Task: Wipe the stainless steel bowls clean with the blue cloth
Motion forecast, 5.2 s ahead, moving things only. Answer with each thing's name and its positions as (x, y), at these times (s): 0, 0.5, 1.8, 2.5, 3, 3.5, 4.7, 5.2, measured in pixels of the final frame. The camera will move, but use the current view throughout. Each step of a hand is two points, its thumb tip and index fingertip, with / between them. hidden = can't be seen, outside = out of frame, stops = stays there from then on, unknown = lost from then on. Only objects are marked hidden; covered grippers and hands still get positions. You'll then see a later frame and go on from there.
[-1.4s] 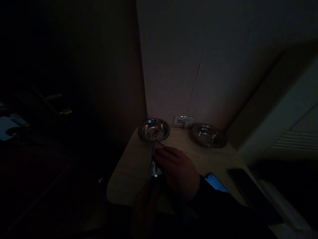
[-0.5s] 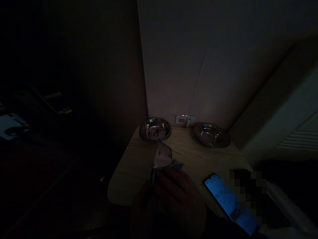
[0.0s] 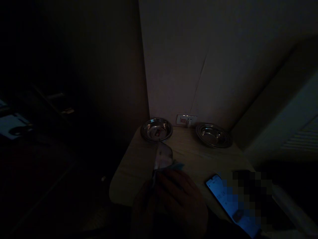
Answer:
blue cloth: (169, 169) (168, 170) (163, 179) (165, 182) (166, 179) (169, 184) (169, 184) (158, 170)
right hand: (163, 196)/(154, 187) (162, 198)/(153, 189) (161, 174)/(154, 167) (159, 167)/(154, 163) (161, 170)/(155, 163) (162, 170)/(154, 162) (163, 170)/(154, 160) (158, 175)/(149, 164)

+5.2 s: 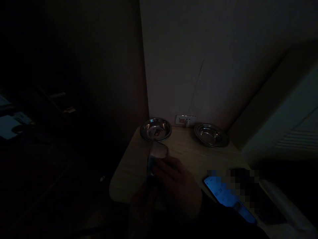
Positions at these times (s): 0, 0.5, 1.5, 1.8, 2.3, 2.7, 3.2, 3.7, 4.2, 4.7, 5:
blue cloth: (157, 168) (168, 183) (170, 179) (180, 164) (171, 164) (176, 174) (171, 176) (176, 183) (170, 179) (175, 183) (173, 183)
left hand: (155, 186)/(156, 180) (154, 183)/(156, 177) (147, 179)/(147, 174) (147, 179)/(146, 173) (152, 179)/(152, 173) (154, 174)/(154, 170) (156, 175)/(155, 171) (158, 175)/(158, 170) stops
right hand: (156, 173)/(148, 163) (162, 166)/(153, 159) (169, 159)/(163, 154) (184, 143)/(179, 137) (172, 162)/(166, 152) (176, 161)/(170, 153) (170, 168)/(162, 157) (171, 165)/(162, 158) (172, 170)/(163, 162) (169, 169)/(161, 163) (168, 171)/(161, 164)

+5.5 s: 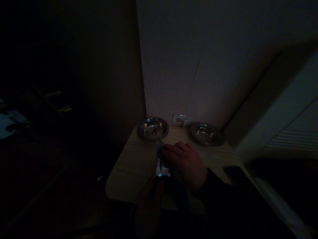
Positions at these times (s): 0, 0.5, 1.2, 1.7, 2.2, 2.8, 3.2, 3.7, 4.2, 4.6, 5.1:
stainless steel bowl: (163, 167) (162, 168) (163, 170) (161, 169) (164, 171) (165, 170) (160, 171) (155, 169) (160, 168) (159, 169) (162, 169)
blue cloth: (176, 183) (170, 188) (170, 184) (174, 188) (173, 189) (178, 185) (173, 186) (174, 182) (169, 176) (167, 176) (173, 181)
left hand: (159, 180)/(160, 176) (157, 179)/(157, 175) (161, 183)/(163, 181) (159, 181)/(160, 177) (163, 184)/(165, 181) (163, 183)/(163, 180) (155, 182)/(152, 176) (143, 181)/(145, 174) (155, 174)/(157, 168) (154, 174)/(155, 170) (157, 175)/(159, 171)
right hand: (165, 164)/(158, 159) (159, 171)/(154, 168) (165, 163)/(158, 159) (161, 164)/(156, 160) (164, 168)/(158, 162) (165, 155)/(159, 151) (170, 165)/(159, 159) (175, 163)/(166, 154) (167, 167)/(160, 161) (165, 166)/(159, 161) (169, 167)/(161, 162)

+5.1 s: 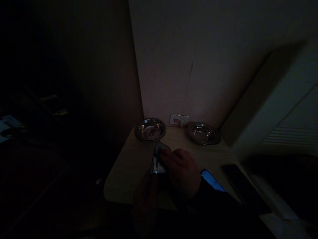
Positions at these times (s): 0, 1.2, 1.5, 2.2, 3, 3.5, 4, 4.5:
stainless steel bowl: (160, 168) (158, 167) (160, 166) (157, 170) (150, 168) (149, 169) (154, 167) (155, 171)
blue cloth: (170, 179) (158, 171) (173, 180) (167, 177) (165, 172) (160, 168) (164, 173) (163, 166)
left hand: (154, 174)/(157, 170) (154, 174)/(155, 172) (155, 173)/(157, 170) (154, 173)/(155, 171) (143, 178)/(145, 176) (152, 170)/(149, 170) (155, 173)/(154, 173) (158, 177)/(155, 176)
right hand: (165, 166)/(158, 161) (161, 169)/(154, 163) (164, 163)/(157, 157) (162, 162)/(156, 154) (167, 163)/(159, 153) (164, 162)/(155, 156) (164, 169)/(155, 162) (163, 171)/(155, 165)

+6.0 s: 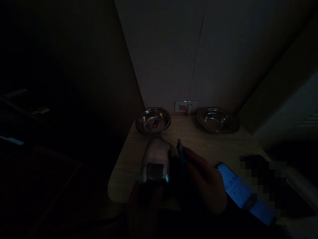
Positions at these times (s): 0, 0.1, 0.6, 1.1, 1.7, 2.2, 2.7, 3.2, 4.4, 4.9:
stainless steel bowl: (156, 170) (155, 169) (156, 169) (162, 171) (168, 170) (167, 166) (168, 167) (168, 169) (153, 169) (154, 169)
blue cloth: (183, 173) (181, 172) (173, 167) (165, 173) (171, 162) (172, 158) (170, 158) (176, 170) (176, 174) (180, 178)
left hand: (152, 181)/(145, 179) (153, 179)/(149, 178) (159, 182)/(155, 179) (165, 180)/(161, 178) (170, 183)/(167, 176) (170, 180)/(168, 176) (171, 175)/(168, 169) (169, 189)/(167, 181) (141, 200)/(136, 184) (143, 181)/(140, 174)
right hand: (188, 163)/(182, 150) (186, 167)/(180, 155) (179, 166)/(166, 155) (173, 181)/(162, 170) (171, 173)/(163, 164) (169, 171)/(161, 165) (169, 173)/(162, 166) (172, 178)/(163, 169) (180, 171)/(170, 162) (182, 176)/(175, 166)

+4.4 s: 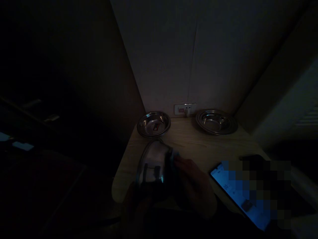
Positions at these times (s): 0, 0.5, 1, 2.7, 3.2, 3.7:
stainless steel bowl: (155, 171) (155, 170) (159, 171) (166, 168) (169, 165) (168, 166)
blue cloth: (175, 174) (179, 178) (182, 184) (168, 160) (168, 155) (180, 165)
left hand: (143, 200)/(138, 185) (144, 181)/(142, 175) (151, 189)/(151, 186) (167, 179)/(165, 174) (169, 179)/(169, 176) (169, 176)/(169, 174)
right hand: (179, 171)/(169, 163) (182, 176)/(174, 166) (186, 185)/(178, 175) (173, 171)/(163, 164) (170, 170)/(161, 163) (166, 177)/(158, 170)

